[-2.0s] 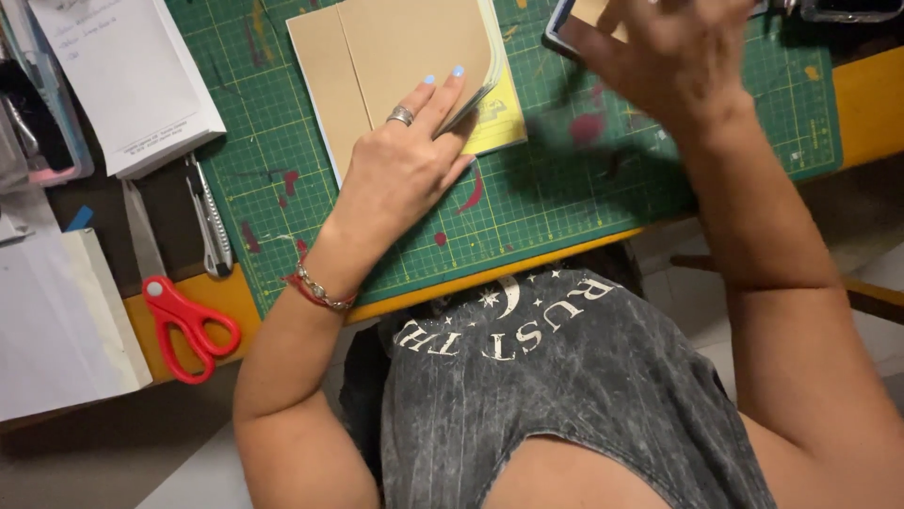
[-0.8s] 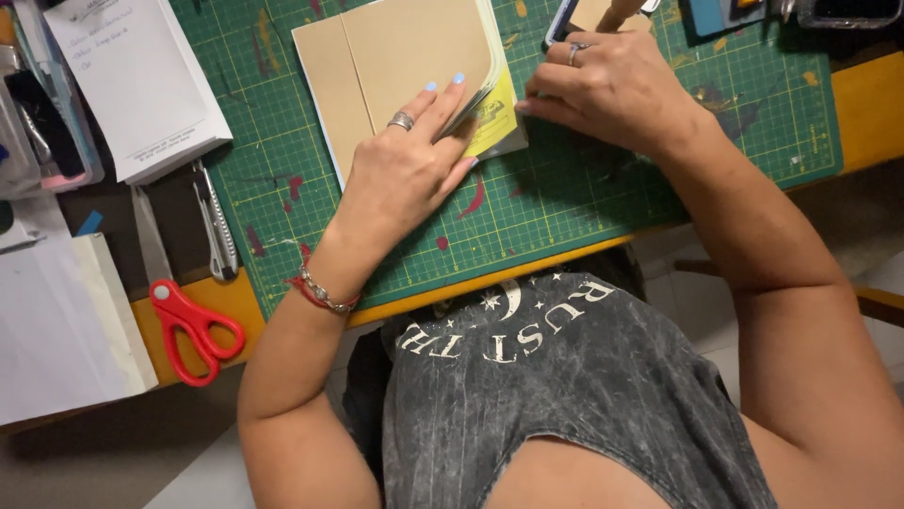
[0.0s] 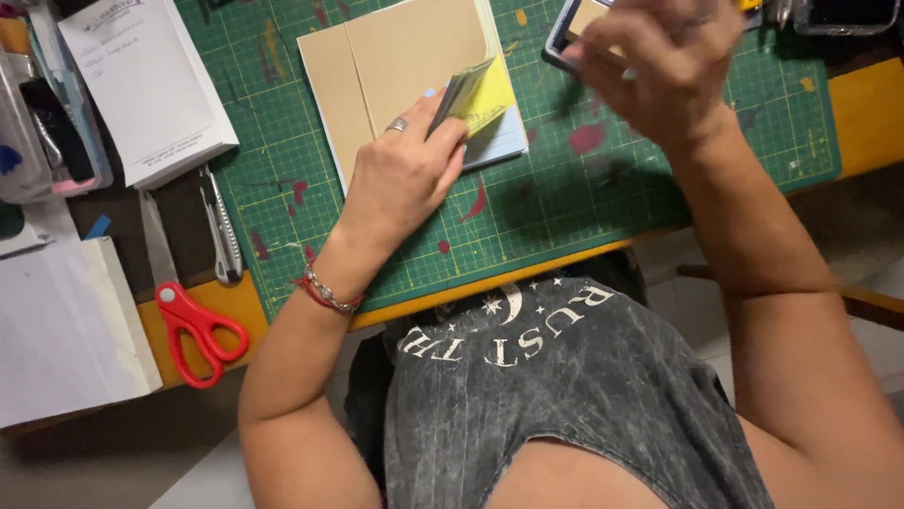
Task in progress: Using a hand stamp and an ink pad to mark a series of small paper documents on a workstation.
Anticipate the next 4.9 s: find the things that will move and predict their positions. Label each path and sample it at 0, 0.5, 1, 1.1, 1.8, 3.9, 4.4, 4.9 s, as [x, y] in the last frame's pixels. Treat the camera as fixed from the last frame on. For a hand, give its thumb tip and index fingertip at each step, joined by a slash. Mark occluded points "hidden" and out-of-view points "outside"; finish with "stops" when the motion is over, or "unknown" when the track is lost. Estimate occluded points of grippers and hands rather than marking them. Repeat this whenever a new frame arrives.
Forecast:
wooden hand stamp: [593, 20] [595, 20] [596, 20] [581, 27] [471, 119] hidden hidden [606, 24]
left hand: [459, 145]/[455, 136] [434, 134]/[481, 90] [434, 139]/[455, 71] [434, 137]/[454, 70] [423, 120]/[446, 56] [468, 161]/[473, 123] [465, 160]/[473, 122] [463, 152]/[474, 120]

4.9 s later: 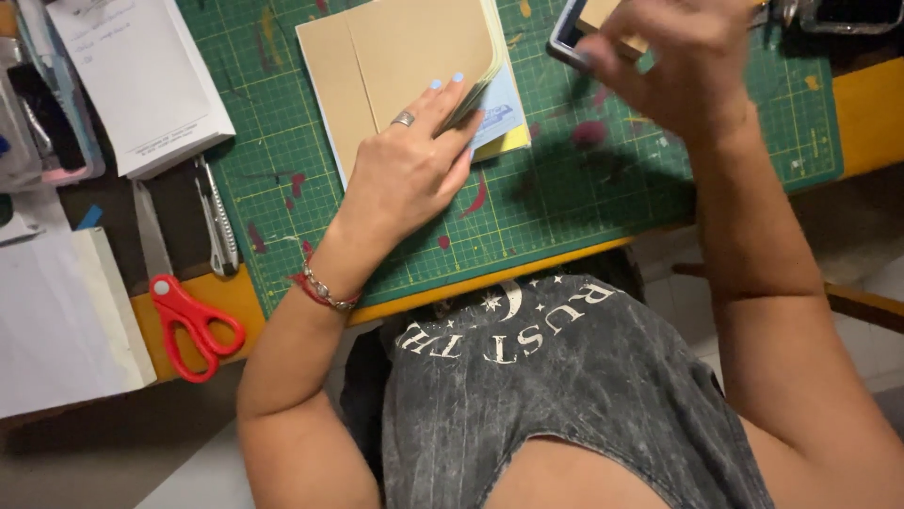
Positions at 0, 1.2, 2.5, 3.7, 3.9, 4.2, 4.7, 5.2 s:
left hand: [468, 148]/[479, 117] [470, 149]/[482, 122] [473, 149]/[475, 131] [477, 151]/[472, 138] [483, 148]/[475, 134] [480, 139]/[483, 125] [478, 134]/[483, 121] [478, 143]/[471, 137]
right hand: [578, 49]/[617, 46] [530, 112]/[541, 99] [531, 121]/[525, 101] [529, 122]/[526, 115] [525, 117]/[523, 103] [524, 115]/[521, 102] [531, 119]/[515, 108] [528, 106]/[528, 95]

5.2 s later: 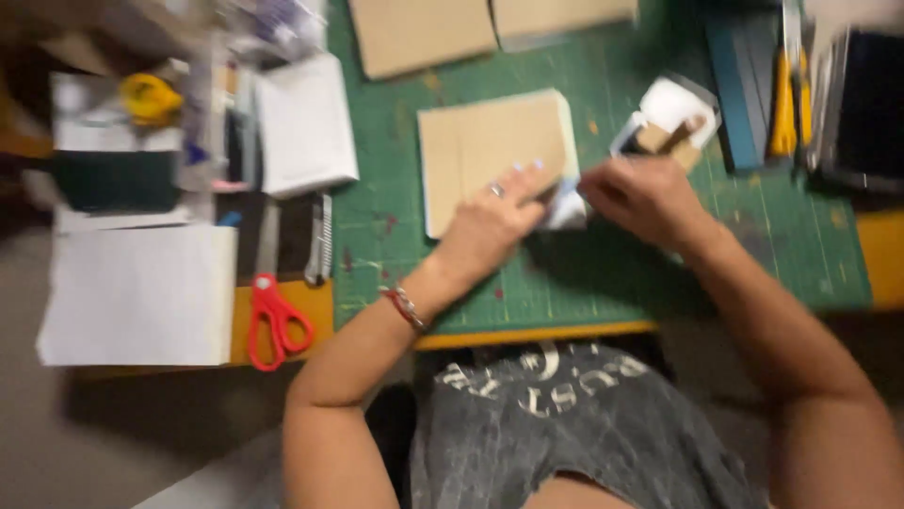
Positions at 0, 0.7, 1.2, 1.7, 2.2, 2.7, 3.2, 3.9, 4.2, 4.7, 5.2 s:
wooden hand stamp: [668, 143] [652, 117] stops
left hand: [541, 218]/[535, 212] [508, 188]/[552, 161] [504, 187]/[554, 156] stops
right hand: [587, 194]/[587, 186] [646, 110]/[660, 95] [642, 116]/[656, 104] [638, 122]/[663, 107] stops

